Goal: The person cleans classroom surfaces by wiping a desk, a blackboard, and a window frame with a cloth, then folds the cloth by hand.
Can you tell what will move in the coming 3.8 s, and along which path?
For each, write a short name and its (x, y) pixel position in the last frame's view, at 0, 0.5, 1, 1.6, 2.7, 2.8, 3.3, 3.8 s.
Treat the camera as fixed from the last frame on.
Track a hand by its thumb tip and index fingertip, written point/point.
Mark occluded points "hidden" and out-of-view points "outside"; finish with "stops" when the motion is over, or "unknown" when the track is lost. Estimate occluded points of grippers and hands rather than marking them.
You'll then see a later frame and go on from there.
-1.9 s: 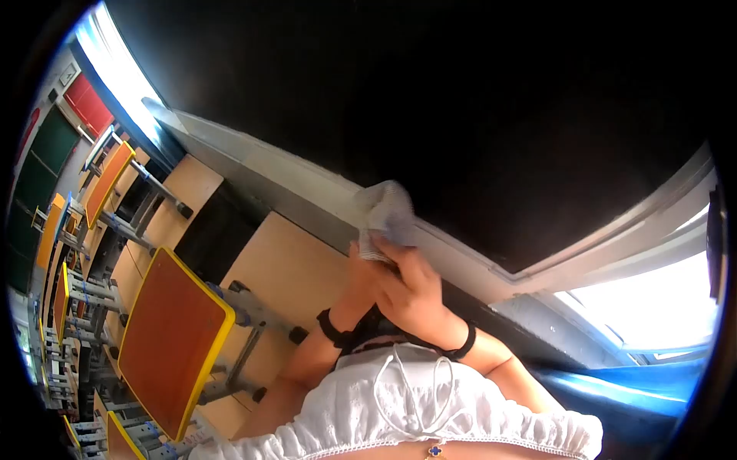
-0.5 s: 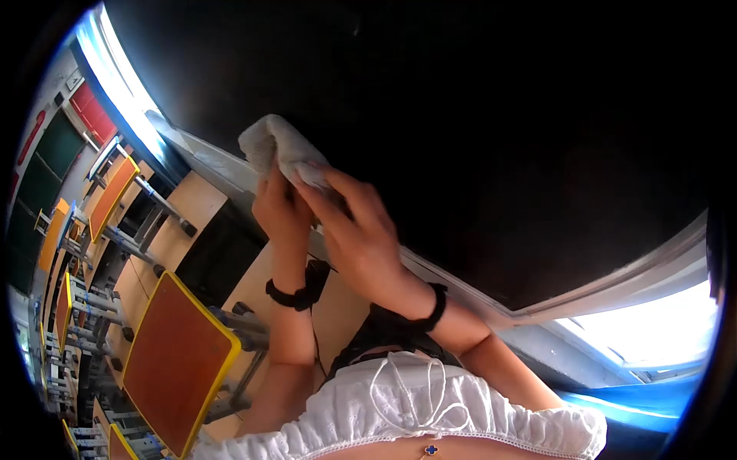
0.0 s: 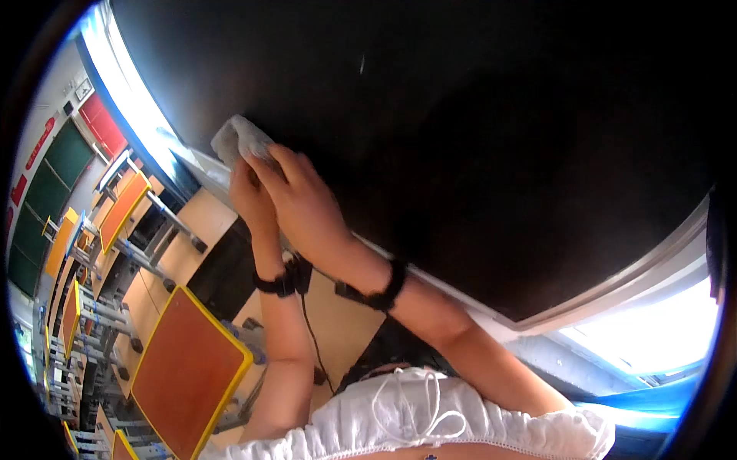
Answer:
light grey cleaning cloth: (241, 139) (370, 244) (399, 247) (521, 307) (500, 356) (510, 359) (540, 347) (564, 331)
left hand: (268, 159)/(262, 155) (384, 279)/(378, 254) (403, 270)/(396, 227) (499, 321)/(520, 294) (475, 356)/(496, 337) (483, 360)/(506, 342) (523, 358)/(546, 339) (544, 341)/(571, 320)
right hand: (273, 191)/(258, 157) (404, 310)/(382, 291) (428, 314)/(429, 298) (542, 335)/(554, 319) (513, 385)/(523, 360) (525, 382)/(534, 358) (550, 366)/(559, 345) (578, 346)/(586, 329)

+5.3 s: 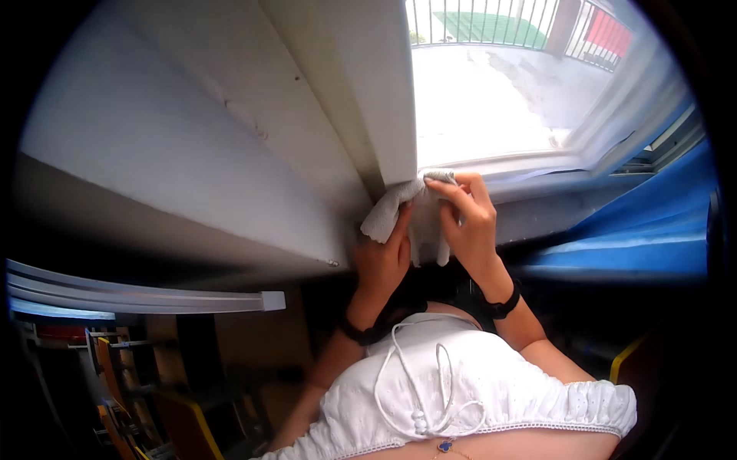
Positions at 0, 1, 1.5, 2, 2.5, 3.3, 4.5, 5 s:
light grey cleaning cloth: (412, 207) (413, 221) (334, 202) (300, 153) (306, 153) (321, 178) (344, 197) (334, 203)
left hand: (399, 230)/(409, 200) (410, 249)/(412, 217) (385, 235)/(339, 188) (377, 183)/(291, 138) (369, 179)/(304, 141) (378, 210)/(325, 171) (390, 225)/(347, 189) (375, 237)/(338, 194)
right hand: (447, 201)/(432, 182) (448, 222)/(433, 201) (394, 239)/(368, 208) (333, 232)/(331, 158) (335, 234)/(339, 157) (348, 239)/(351, 176) (365, 244)/(372, 197) (361, 254)/(363, 196)

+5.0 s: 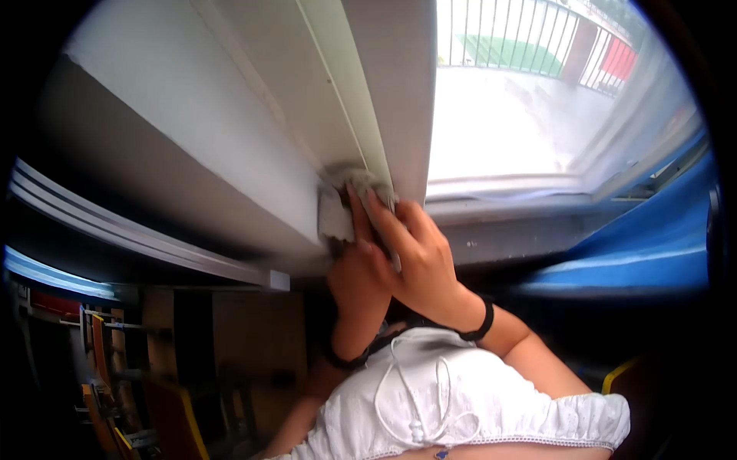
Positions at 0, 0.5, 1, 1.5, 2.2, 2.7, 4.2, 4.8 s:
light grey cleaning cloth: (349, 200) (350, 204) (360, 224) (353, 211) (385, 295) (353, 337) outside outside
left hand: (383, 237)/(353, 193) (380, 244)/(367, 239) (388, 261)/(372, 232) (384, 249)/(369, 239) (384, 305)/(378, 296) (357, 338)/(352, 338) outside outside
right hand: (369, 248)/(376, 195) (364, 233)/(369, 192) (368, 251)/(370, 215) (365, 239)/(366, 202) (380, 294)/(372, 287) (342, 337)/(331, 340) outside outside

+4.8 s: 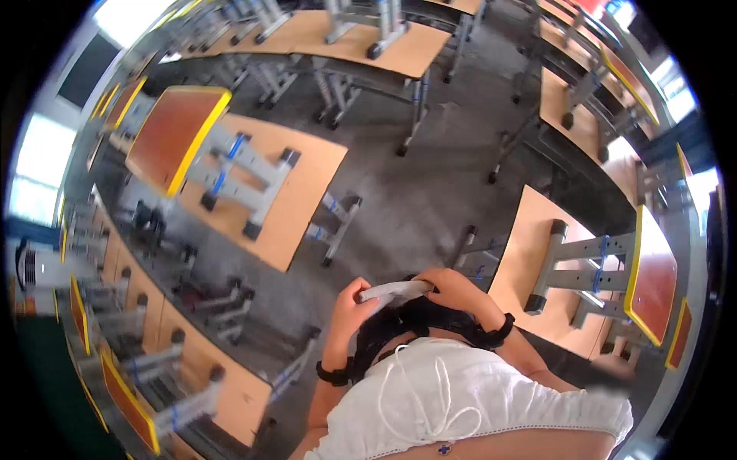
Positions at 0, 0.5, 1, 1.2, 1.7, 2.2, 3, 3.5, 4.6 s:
light grey cleaning cloth: (394, 292) (437, 133) (492, 67) (500, 50) (515, 22) (524, 16) outside outside (561, 9)
left hand: (378, 298)/(369, 295) (421, 132)/(422, 125) (483, 65)/(486, 63) (487, 44)/(493, 45) (502, 25)/(504, 31) (512, 13)/(513, 19) outside outside (560, 10)/(554, 8)
right hand: (427, 293)/(418, 282) (466, 135)/(466, 125) (510, 68)/(497, 75) (518, 58)/(508, 60) (524, 26)/(524, 27) (533, 17)/(535, 19) outside outside (568, 10)/(568, 11)

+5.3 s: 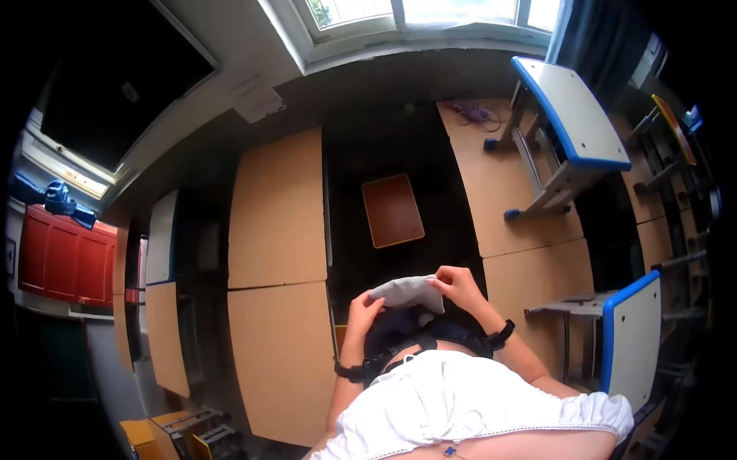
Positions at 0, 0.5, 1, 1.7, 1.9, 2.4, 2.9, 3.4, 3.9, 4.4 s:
light grey cleaning cloth: (409, 292) (372, 186) (358, 146) (370, 106) (376, 84) (389, 59) (397, 0) outside outside outside
left hand: (384, 299)/(384, 294) (352, 196)/(357, 191) (335, 157)/(342, 149) (351, 111)/(355, 106) (355, 90)/(360, 90) (374, 66)/(372, 64) (388, 10)/outside outside (396, 6)/outside outside
right hand: (428, 282)/(436, 284) (395, 187)/(399, 185) (379, 143)/(382, 145) (391, 102)/(393, 106) (395, 78)/(397, 82) (412, 56)/(406, 53) (418, 14)/outside outside (402, 12)/(410, 4) outside

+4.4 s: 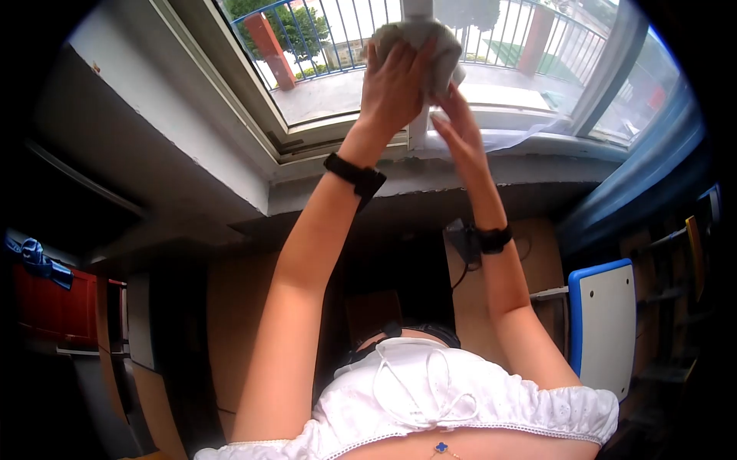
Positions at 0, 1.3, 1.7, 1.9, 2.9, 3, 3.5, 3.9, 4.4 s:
light grey cleaning cloth: (420, 52) (416, 128) (421, 212) (398, 242) (382, 266) (377, 264) (393, 281) (331, 355) (340, 341)
left hand: (424, 84)/(432, 39) (399, 158)/(422, 126) (307, 313)/(313, 308) (330, 373)/(334, 368) (350, 396)/(351, 399) (351, 397)/(352, 401) (310, 402)/(306, 410) (242, 260)/(237, 240) (276, 394)/(271, 396)
right hand: (432, 117)/(446, 78) (449, 147)/(448, 139) (433, 208)/(431, 204) (424, 220)/(422, 218) (398, 240)/(396, 236) (394, 239)/(393, 236) (398, 255)/(379, 239) (290, 375)/(255, 353) (304, 347)/(306, 340)

